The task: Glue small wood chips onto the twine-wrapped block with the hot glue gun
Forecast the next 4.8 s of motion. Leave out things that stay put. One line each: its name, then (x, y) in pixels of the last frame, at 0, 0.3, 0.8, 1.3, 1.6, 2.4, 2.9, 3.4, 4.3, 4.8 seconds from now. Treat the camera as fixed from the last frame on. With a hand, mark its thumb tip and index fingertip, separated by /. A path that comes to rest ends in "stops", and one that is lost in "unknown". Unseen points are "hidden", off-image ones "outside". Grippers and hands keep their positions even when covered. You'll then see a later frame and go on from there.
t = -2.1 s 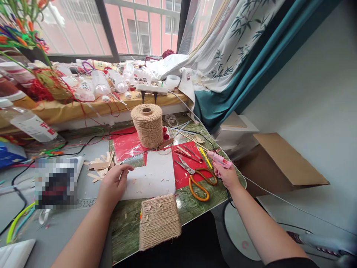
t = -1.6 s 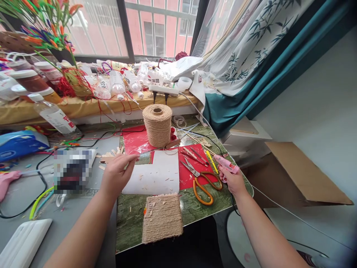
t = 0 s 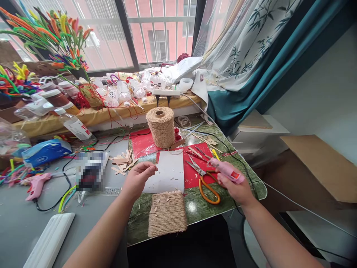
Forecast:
pink hot glue gun: (214, 167) (197, 169) (197, 169) (196, 168) (194, 168) (194, 169) (194, 171) (187, 171) (172, 172) (172, 172)
small wood chip: hidden hidden hidden hidden hidden hidden (167, 171) (154, 165) stops
left hand: (154, 167)/(155, 169) (156, 167)/(156, 167) (166, 173)/(169, 172) (169, 177)/(171, 179) (165, 172)/(167, 174) (170, 179)/(170, 179) (166, 171)/(167, 171) (150, 163)/(151, 163) stops

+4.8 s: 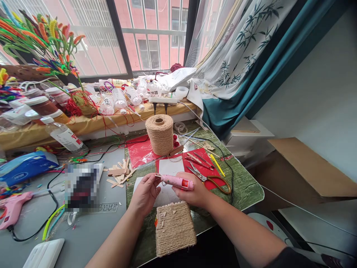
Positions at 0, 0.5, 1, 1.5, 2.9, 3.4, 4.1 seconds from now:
pink hot glue gun: (177, 182) (177, 181) (178, 182) (178, 182) (224, 162) stops
small wood chip: (157, 176) (157, 175) (157, 175) (158, 175) hidden (170, 217) (172, 212)
left hand: (155, 175)/(156, 175) (154, 175)/(155, 175) (155, 175)/(155, 174) (155, 175)/(155, 174) (183, 213)/(186, 212) (171, 226)/(176, 223) (173, 227)/(179, 218)
right hand: (174, 188)/(181, 190) (174, 188)/(181, 190) (174, 188)/(181, 190) (174, 188)/(181, 190) (218, 166)/(216, 168) (217, 168)/(215, 170) (217, 168)/(215, 169)

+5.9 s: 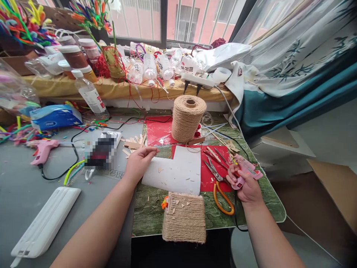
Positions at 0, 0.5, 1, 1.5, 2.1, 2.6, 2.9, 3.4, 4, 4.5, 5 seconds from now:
left hand: (157, 151)/(157, 150) (155, 152)/(157, 153) (159, 157)/(158, 156) (153, 151)/(156, 151) (151, 150)/(153, 150) (151, 152)/(151, 155) (158, 158)/(160, 159) (163, 170)/(167, 169) (166, 178)/(167, 182) (166, 169)/(169, 169) (169, 173)/(176, 172)

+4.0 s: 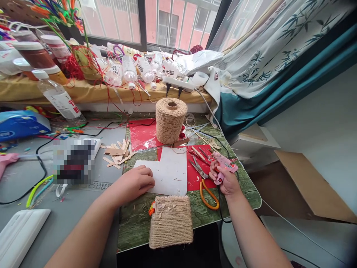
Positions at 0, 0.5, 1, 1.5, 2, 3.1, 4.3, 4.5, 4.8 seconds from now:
pink hot glue gun: (223, 162) (224, 161) (223, 162) (212, 172) (218, 203) (185, 172) (181, 175) stops
small wood chip: hidden hidden (162, 176) (157, 179) (167, 187) (162, 160) (164, 164) stops
left hand: (152, 183)/(154, 187) (151, 173)/(155, 173) (155, 177)/(162, 176) (155, 179)/(156, 179) (164, 187)/(162, 188) (160, 162)/(160, 162) (162, 166)/(163, 165) stops
right hand: (217, 167)/(216, 167) (218, 166)/(217, 166) (218, 166)/(216, 166) (205, 176)/(204, 174) (206, 209)/(200, 195) (181, 177)/(185, 181) (176, 180)/(183, 184) stops

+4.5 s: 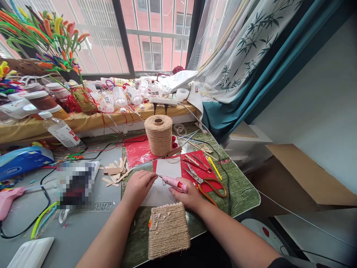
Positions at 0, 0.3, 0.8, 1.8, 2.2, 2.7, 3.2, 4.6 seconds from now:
pink hot glue gun: (175, 184) (175, 184) (175, 184) (175, 184) (175, 184) (186, 176) (183, 178) (181, 178)
small wood chip: (158, 176) (157, 176) (158, 176) (158, 176) (158, 176) (156, 175) (157, 182) (160, 244)
left hand: (156, 178)/(158, 177) (156, 178)/(157, 177) (156, 178)/(157, 177) (156, 178)/(157, 178) (156, 178)/(157, 177) (154, 176)/(154, 177) (154, 182)/(156, 182) (154, 256)/(165, 251)
right hand: (170, 190)/(178, 192) (170, 189)/(177, 193) (169, 189)/(176, 193) (169, 189)/(174, 193) (169, 189)/(174, 192) (179, 179)/(178, 178) (176, 181)/(172, 173) (174, 183)/(172, 175)

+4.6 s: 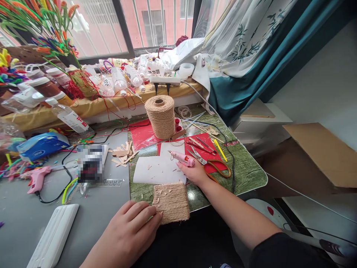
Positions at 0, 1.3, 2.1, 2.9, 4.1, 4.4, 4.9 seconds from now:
pink hot glue gun: (183, 159) (188, 158) (190, 158) (190, 156) (218, 148) (213, 147) (212, 147)
left hand: (155, 221)/(165, 218) (164, 200)/(160, 203) (130, 161)/(129, 164) (108, 144)/(106, 145) (139, 154)/(141, 157) (153, 166)/(157, 163) (157, 171)/(160, 157)
right hand: (176, 163)/(174, 156) (180, 161)/(177, 154) (182, 161)/(179, 153) (183, 158)/(183, 159) (210, 150)/(210, 152) (206, 150)/(206, 152) (205, 150)/(205, 152)

